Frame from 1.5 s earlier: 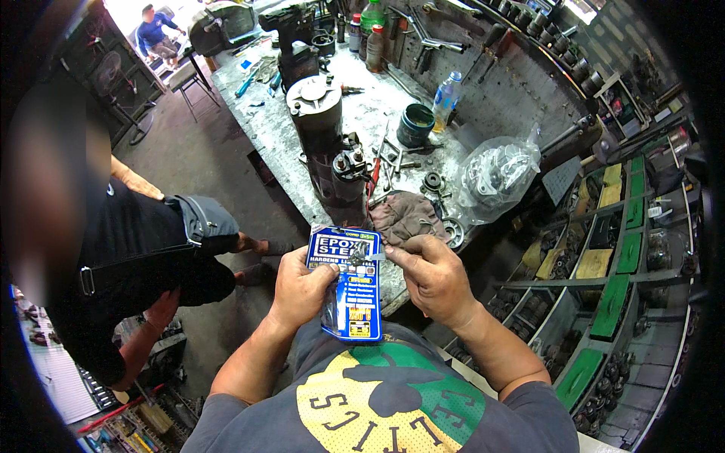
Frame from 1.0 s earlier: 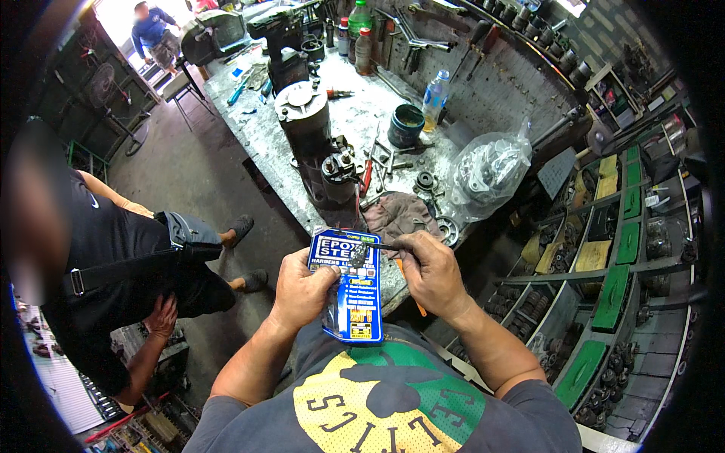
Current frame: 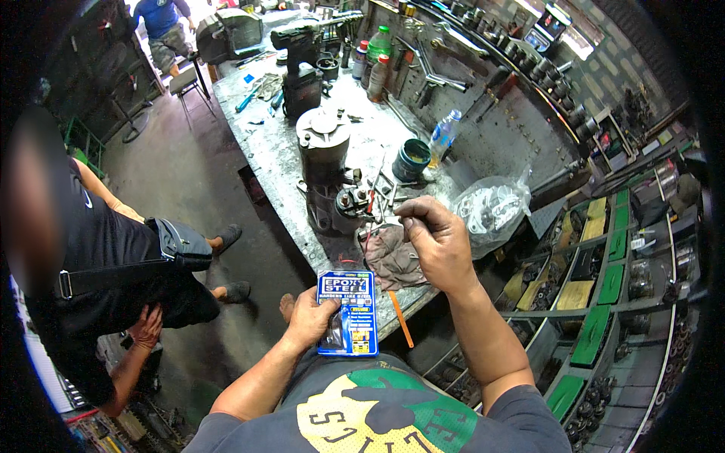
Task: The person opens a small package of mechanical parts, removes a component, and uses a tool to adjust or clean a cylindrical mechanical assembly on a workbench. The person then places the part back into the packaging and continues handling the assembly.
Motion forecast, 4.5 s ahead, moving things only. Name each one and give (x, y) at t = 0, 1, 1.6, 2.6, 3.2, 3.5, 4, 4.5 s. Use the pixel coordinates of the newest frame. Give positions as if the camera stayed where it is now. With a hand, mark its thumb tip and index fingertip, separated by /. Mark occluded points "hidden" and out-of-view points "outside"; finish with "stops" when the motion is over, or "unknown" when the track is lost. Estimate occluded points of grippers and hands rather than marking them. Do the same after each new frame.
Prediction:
blue Epoxy Steel package: (347, 313) (363, 292) stops
thin flat metal blade: (389, 220) (373, 203) (377, 214) (373, 210) (367, 208) (372, 203) (371, 211) (374, 210)
left hand: (339, 299)/(344, 293) (363, 300)/(335, 264) (347, 297)/(324, 261) (363, 226)/(320, 189) (375, 240)/(317, 191) (373, 239)/(314, 192) (369, 239)/(314, 192) (366, 238)/(314, 192)
right hand: (406, 221)/(396, 214) (396, 209)/(386, 203) (397, 227)/(390, 211) (395, 223)/(388, 207) (388, 222)/(382, 204) (394, 218)/(388, 199) (392, 225)/(387, 208) (395, 225)/(389, 206)

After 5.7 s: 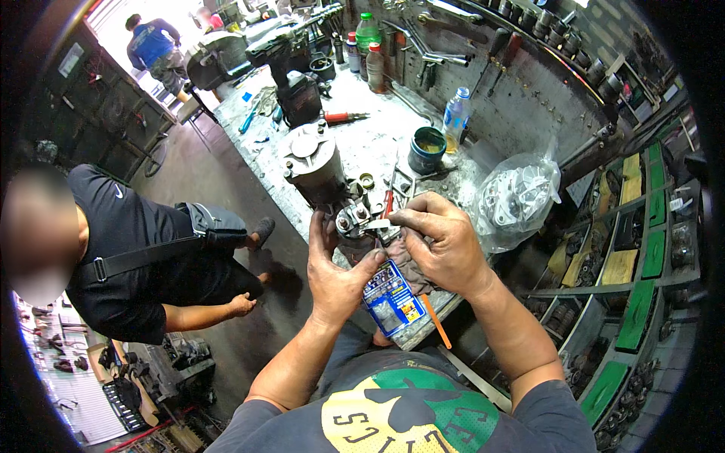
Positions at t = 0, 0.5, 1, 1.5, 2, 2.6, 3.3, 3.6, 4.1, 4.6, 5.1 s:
thin flat metal blade: (379, 223) (381, 227) (382, 229) (381, 223) (376, 227) (362, 245) (369, 226) (381, 225) stops
right hand: (407, 231)/(395, 217) (406, 236)/(397, 223) (407, 241)/(397, 222) (406, 235)/(396, 218) (402, 238)/(395, 223) (392, 256)/(369, 238) (395, 244)/(379, 220) (411, 233)/(395, 218) stops

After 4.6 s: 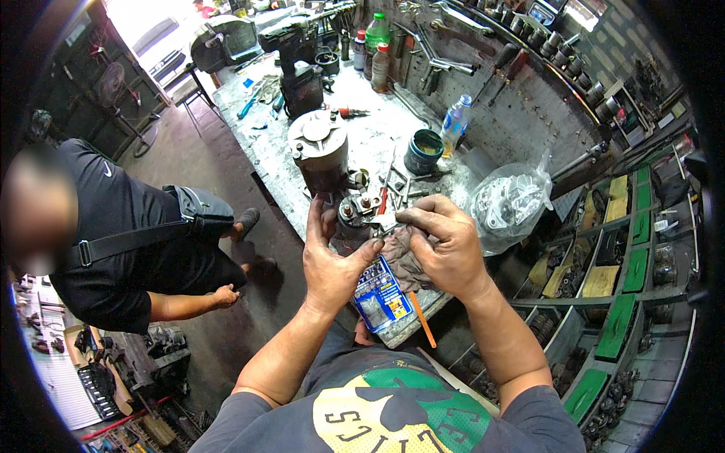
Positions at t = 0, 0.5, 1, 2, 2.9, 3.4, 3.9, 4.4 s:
thin flat metal blade: (384, 219) (379, 218) (383, 220) (377, 214) (381, 220) (377, 219) (366, 221) (367, 222)
right hand: (412, 228)/(401, 213) (412, 225)/(401, 214) (406, 235)/(401, 219) (404, 225)/(395, 208) (405, 231)/(397, 214) (409, 228)/(400, 212) (395, 239)/(384, 216) (397, 239)/(383, 217)

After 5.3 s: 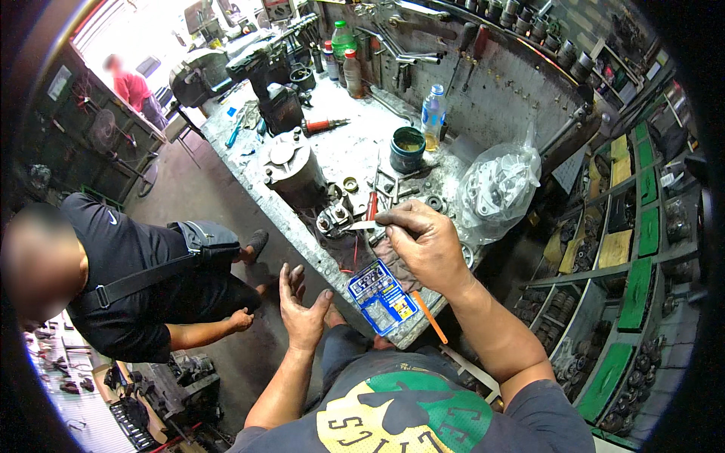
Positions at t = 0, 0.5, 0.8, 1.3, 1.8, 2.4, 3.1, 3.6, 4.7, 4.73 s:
thin flat metal blade: (364, 225) (358, 224) (355, 226) (354, 226) (350, 243) (390, 226) (385, 204) (390, 209) (341, 168) (341, 167)
cylindrical starter motor with solenoid: (305, 188) (305, 188) (305, 188) (305, 188) (305, 188) (307, 189) (303, 158) (337, 198) (322, 196) (321, 196)
left hand: (331, 291)/(287, 264) (323, 301)/(287, 281) (323, 302)/(288, 281) (319, 309)/(289, 288) (316, 302)/(295, 277) (359, 239)/(333, 200) (290, 183)/(326, 163) (301, 206)/(333, 190) (294, 202)/(317, 179) (294, 203)/(316, 179)
right hand: (391, 230)/(377, 222) (387, 225)/(374, 219) (385, 228)/(373, 221) (381, 235)/(370, 223) (378, 254)/(368, 242) (406, 242)/(396, 230) (397, 223)/(393, 208) (403, 227)/(400, 215) (355, 182)/(349, 164) (355, 182)/(349, 164)

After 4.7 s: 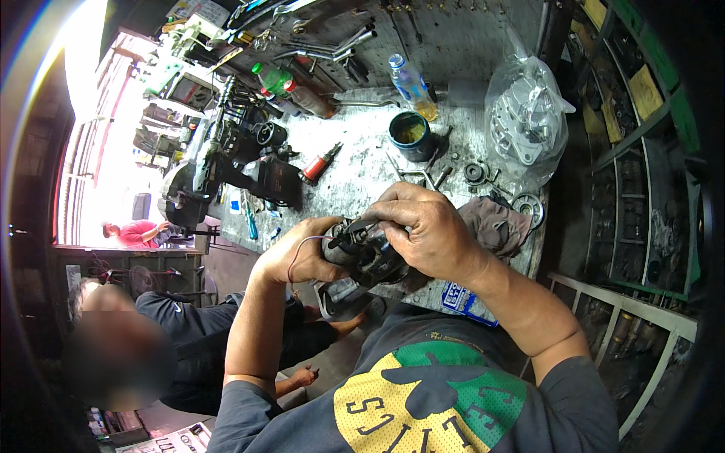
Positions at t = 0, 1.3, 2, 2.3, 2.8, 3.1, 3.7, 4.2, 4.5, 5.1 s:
thin flat metal blade: (364, 223) (367, 224) (468, 203) (476, 192) (465, 161) (439, 157) (438, 163) (443, 151) (435, 140) (401, 188)
cylindrical starter motor with solenoid: (365, 258) (360, 256) (375, 254) (372, 236) (382, 223) (387, 215) (387, 213) (384, 216) (366, 233) (358, 264)
left hand: (344, 276)/(349, 235) (346, 273)/(352, 233) (360, 287)/(361, 249) (351, 279)/(354, 236) (365, 247)/(364, 220) (369, 237)/(366, 210) (361, 241)/(361, 219) (364, 245)/(363, 220) (366, 286)/(354, 245) (386, 296)/(361, 270)
right hand: (387, 225)/(369, 215) (392, 227)/(382, 216) (488, 212)/(481, 198) (497, 207)/(489, 191) (481, 179)/(473, 162) (451, 171)/(442, 156) (450, 176)/(442, 163) (451, 170)/(446, 159) (448, 171)/(438, 158) (413, 211)/(399, 195)

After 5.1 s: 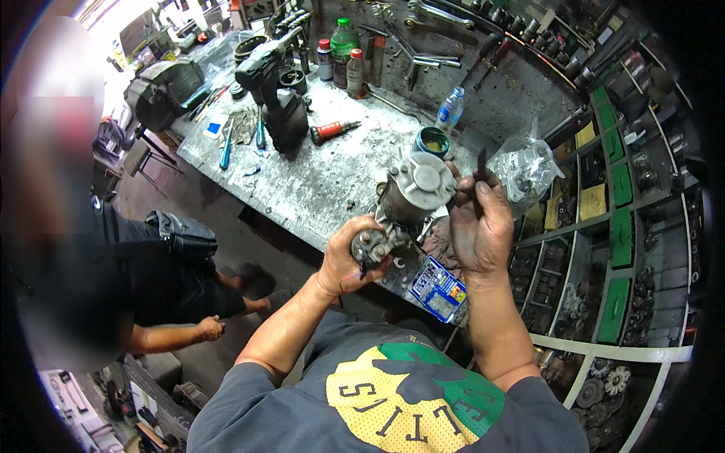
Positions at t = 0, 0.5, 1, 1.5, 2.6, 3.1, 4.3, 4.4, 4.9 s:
blue Epoxy Steel package: (438, 290) (438, 290) (438, 290) (438, 290) (462, 347) (455, 348) (472, 354) stops
thin flat metal blade: (481, 165) (489, 192) (470, 302) (451, 280) (463, 320) (491, 310) (490, 327) (487, 327) (504, 323)
left hand: (386, 260)/(379, 225) (388, 256)/(374, 208) (328, 286)/(324, 286) (411, 293)/(400, 290) (433, 323)/(441, 306) (432, 317)/(441, 302) (441, 325)/(447, 305) stops
right hand: (481, 183)/(478, 169) (492, 209)/(488, 201) (474, 310)/(474, 304) (459, 292)/(457, 286) (478, 323)/(474, 318) (500, 319)/(497, 314) (503, 330)/(491, 325) (499, 328)/(488, 324) (513, 327)/(513, 320)

